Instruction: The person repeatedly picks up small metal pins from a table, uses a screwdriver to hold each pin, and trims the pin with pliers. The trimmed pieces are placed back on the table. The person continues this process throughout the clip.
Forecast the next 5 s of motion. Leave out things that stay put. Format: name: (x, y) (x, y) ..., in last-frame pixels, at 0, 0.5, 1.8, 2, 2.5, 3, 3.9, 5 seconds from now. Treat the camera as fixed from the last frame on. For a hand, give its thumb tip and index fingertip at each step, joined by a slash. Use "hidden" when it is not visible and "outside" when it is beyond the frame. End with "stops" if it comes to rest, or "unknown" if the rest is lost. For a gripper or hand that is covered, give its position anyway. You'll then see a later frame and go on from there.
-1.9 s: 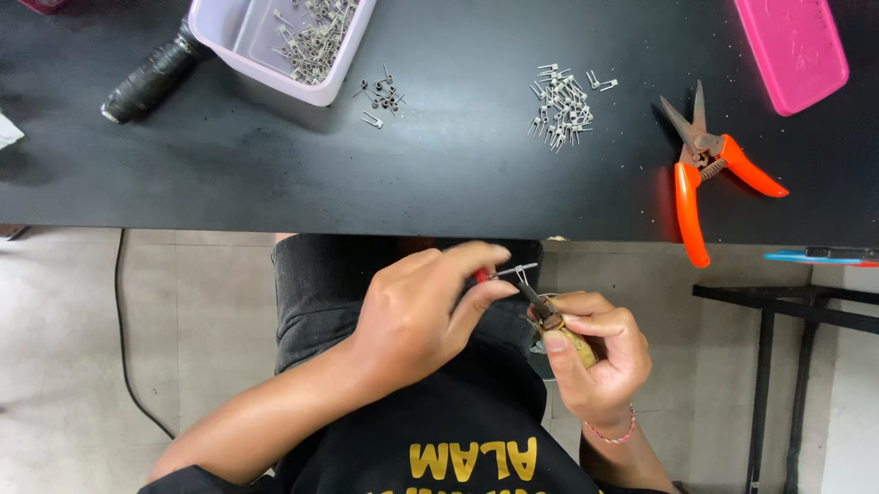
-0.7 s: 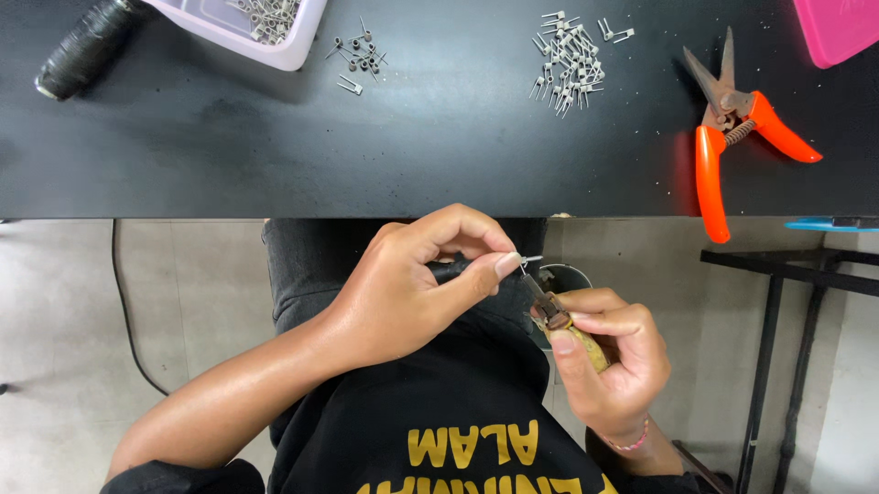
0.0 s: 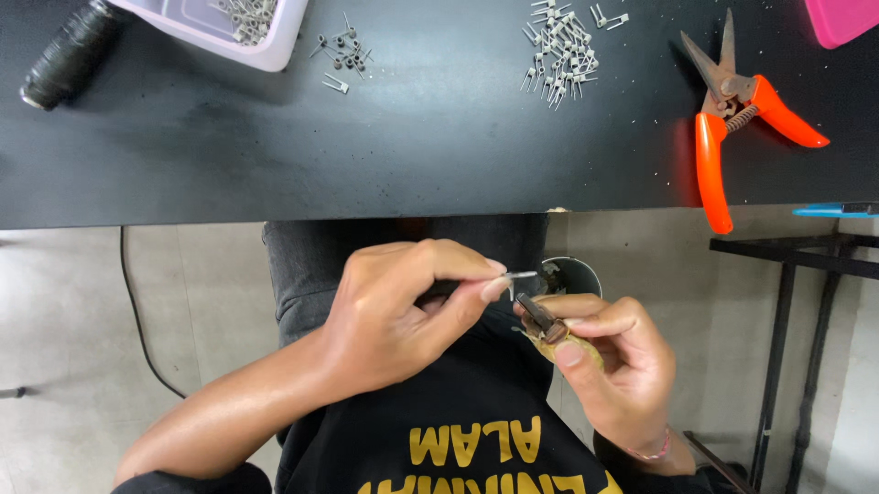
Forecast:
red and black screwdriver: (474, 283) (473, 343) (456, 354) (456, 361) (454, 364) (440, 308) (465, 284) (415, 368)
yellow-handled pliers: (554, 332) (564, 351) (549, 349) (548, 356) (550, 344) (540, 350) (536, 341) (571, 367)
small coiled metal pin: (511, 281) (499, 354) (480, 343) (484, 348) (486, 388) (508, 304) (510, 279) (444, 406)
left hand: (497, 284)/(489, 278) (497, 344)/(505, 329) (454, 347)/(464, 352) (466, 353)/(473, 361) (493, 373)/(486, 388) (487, 306)/(487, 320) (491, 280)/(496, 292) (451, 379)/(500, 329)
right hand: (567, 348)/(578, 336) (577, 370)/(582, 339) (549, 375)/(575, 363) (551, 385)/(570, 364) (559, 361)/(569, 348) (551, 369)/(566, 356) (538, 364)/(561, 353) (608, 362)/(588, 334)

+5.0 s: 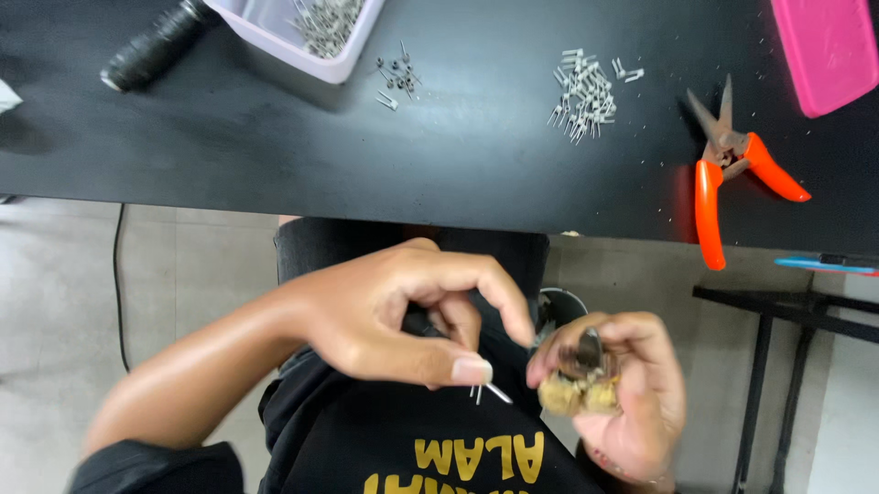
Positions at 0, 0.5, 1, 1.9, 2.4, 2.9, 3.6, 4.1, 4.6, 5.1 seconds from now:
red and black screwdriver: (453, 354) (460, 356) (453, 322) (452, 345) (453, 336) (452, 340) (436, 338) (454, 310) (519, 219) (539, 198)
yellow-handled pliers: (584, 373) (551, 443) (564, 427) (567, 415) (566, 396) (563, 394) (513, 296) (516, 319) stops
orange-handled snips: (727, 151) (727, 151) (727, 151) (727, 151) (727, 151) (727, 151) (727, 151) (727, 151) (657, 242) (587, 251)
small coiled metal pin: (478, 390) (480, 407) (495, 380) (501, 393) (498, 369) (497, 384) (503, 355) (526, 320) (596, 208) (617, 176)
left hand: (487, 364)/(531, 325) (478, 401)/(473, 376) (454, 386)/(453, 359) (486, 388)/(504, 389) (485, 372)/(511, 354) (481, 380)/(502, 375) (495, 370)/(504, 353) (521, 312)/(520, 307) (580, 195)/(587, 214) (596, 169)/(601, 182)
right hand: (619, 369)/(600, 345) (469, 448)/(551, 450) (523, 396)/(579, 413) (524, 408)/(558, 397) (512, 386)/(543, 372) (513, 389)/(537, 371) (503, 305)/(503, 287) (745, 183)/(788, 147) (698, 295)/(707, 207) (599, 296)/(617, 226)

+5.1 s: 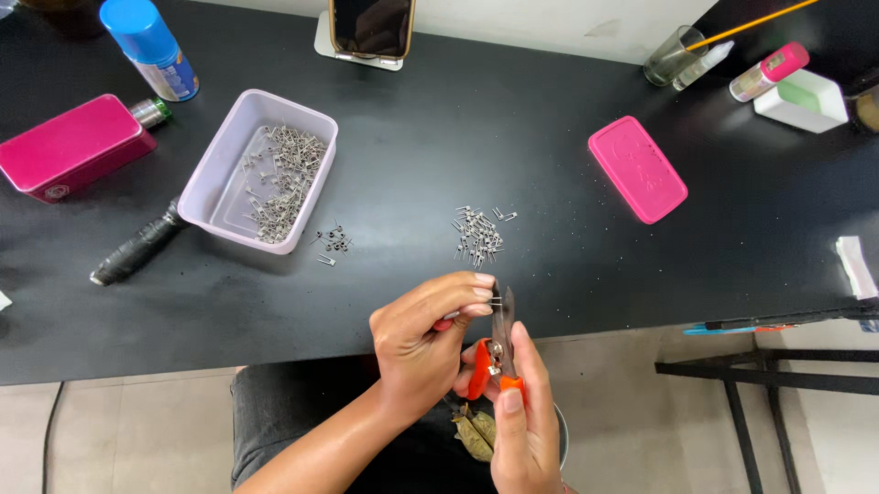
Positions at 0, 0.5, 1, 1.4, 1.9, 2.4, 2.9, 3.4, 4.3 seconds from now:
red and black screwdriver: (442, 324) (444, 327) (426, 317) (423, 312) (376, 409) (391, 405) (391, 408) (376, 428) (377, 458)
orange-handled snips: (500, 357) (502, 363) (548, 349) (597, 255) stops
small coiled metal pin: (493, 301) (496, 304) (476, 302) (456, 302) (434, 302) (434, 302) (434, 300) hidden hidden
left hand: (479, 297)/(482, 306) (470, 296)/(485, 309) (460, 296)/(466, 301) (412, 316)/(427, 311) (411, 393)/(431, 375) (431, 404)/(440, 395) (426, 405)/(439, 396) (414, 422)/(427, 415) (405, 451)/(422, 447)
right hand: (511, 395)/(518, 332) (513, 399)/(517, 335) (564, 381)/(568, 314) (576, 276)/(593, 225) (464, 330)/(445, 311) (462, 328)/(441, 312) (459, 326)/(440, 308) (371, 260)/(358, 242) (410, 298)/(408, 293)

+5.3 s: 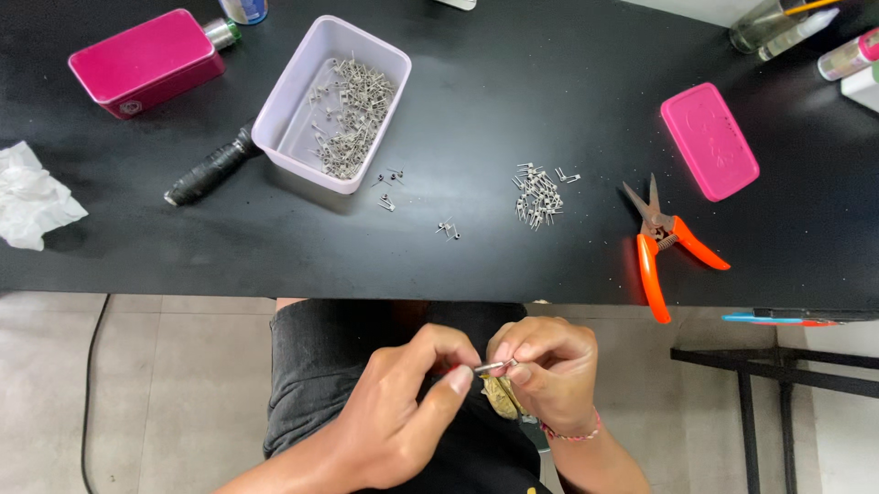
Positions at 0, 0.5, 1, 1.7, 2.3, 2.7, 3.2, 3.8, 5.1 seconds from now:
red and black screwdriver: (453, 373) (469, 378) (476, 348) (480, 328) (476, 323) (474, 328) (472, 334) (480, 333) (482, 328)
yellow-handled pliers: (500, 391) (500, 391) (500, 391) (547, 386) (537, 372) (532, 375) stops
small coiled metal pin: (510, 362) (523, 373) (510, 348) (511, 324) (504, 315) (502, 318) (499, 330) (502, 324) (504, 324)
left hand: (460, 370)/(469, 362) (483, 381)/(489, 377) (506, 353)/(496, 347) (505, 322)/(509, 329) (495, 316)/(499, 321) (486, 318)/(487, 283) (489, 333)/(492, 340) (485, 327)/(505, 319) (486, 320)/(508, 317)
right hand: (510, 371)/(516, 358) (516, 385)/(539, 377) (516, 380)/(537, 342) (565, 401)/(556, 373) (540, 383)/(551, 379) (532, 384)/(547, 378) (548, 383)/(555, 375) (531, 385)/(544, 382) (534, 389)/(548, 380)

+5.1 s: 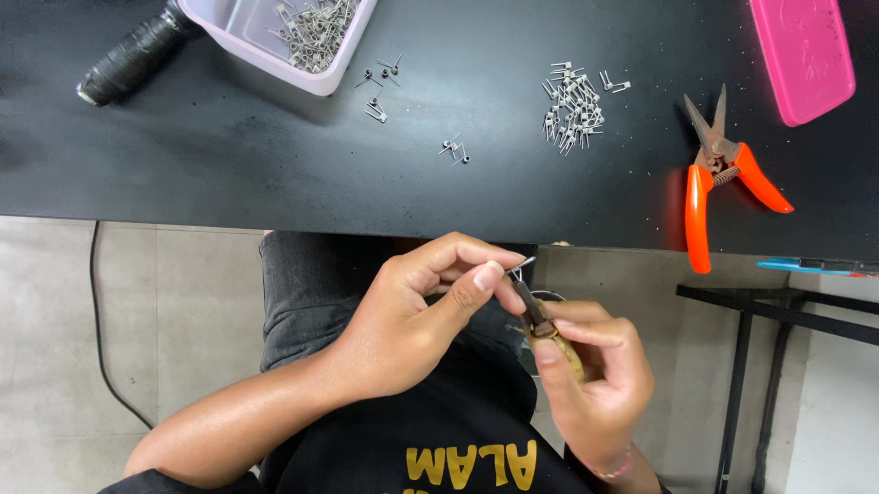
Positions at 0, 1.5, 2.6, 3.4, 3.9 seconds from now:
small coiled metal pin: (515, 272) (506, 260) (521, 274) (534, 274) (532, 275)
left hand: (493, 269)/(521, 266) (486, 255)/(499, 255) (501, 276)/(531, 273) (521, 288)/(536, 255) (509, 279)/(515, 242)
right hand: (543, 345)/(559, 335) (539, 350)/(564, 343) (553, 340)/(572, 332) (560, 348)/(581, 339) (561, 342)/(578, 333)

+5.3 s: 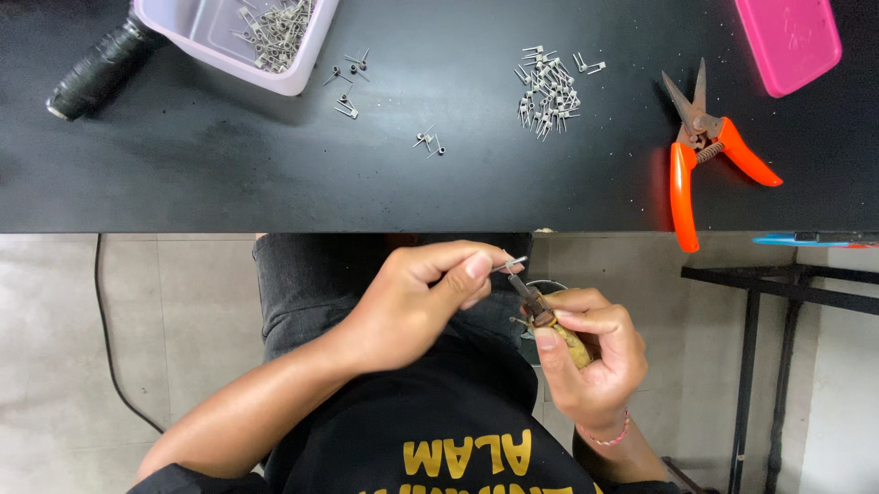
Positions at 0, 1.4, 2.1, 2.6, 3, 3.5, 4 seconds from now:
red and black screwdriver: (483, 273) (479, 292) (485, 355) (482, 341) (467, 349) (461, 357) (442, 320)
yellow-handled pliers: (545, 320) (550, 345) (555, 375) (541, 363) (549, 359) (555, 328) (532, 355)
small coiled metal pin: (510, 266) (510, 297) (501, 366) (490, 341) (490, 344) (478, 369) (486, 329)
left hand: (487, 264)/(513, 263) (495, 293)/(494, 287) (493, 357)/(487, 354) (480, 333)/(483, 342) (472, 343)/(477, 349) (478, 345)/(484, 337) (483, 330)/(477, 343)
right hand: (543, 332)/(564, 324) (560, 359)/(568, 345) (572, 403)/(575, 373) (544, 380)/(562, 368) (553, 379)/(562, 358) (573, 346)/(585, 334) (542, 370)/(546, 355)

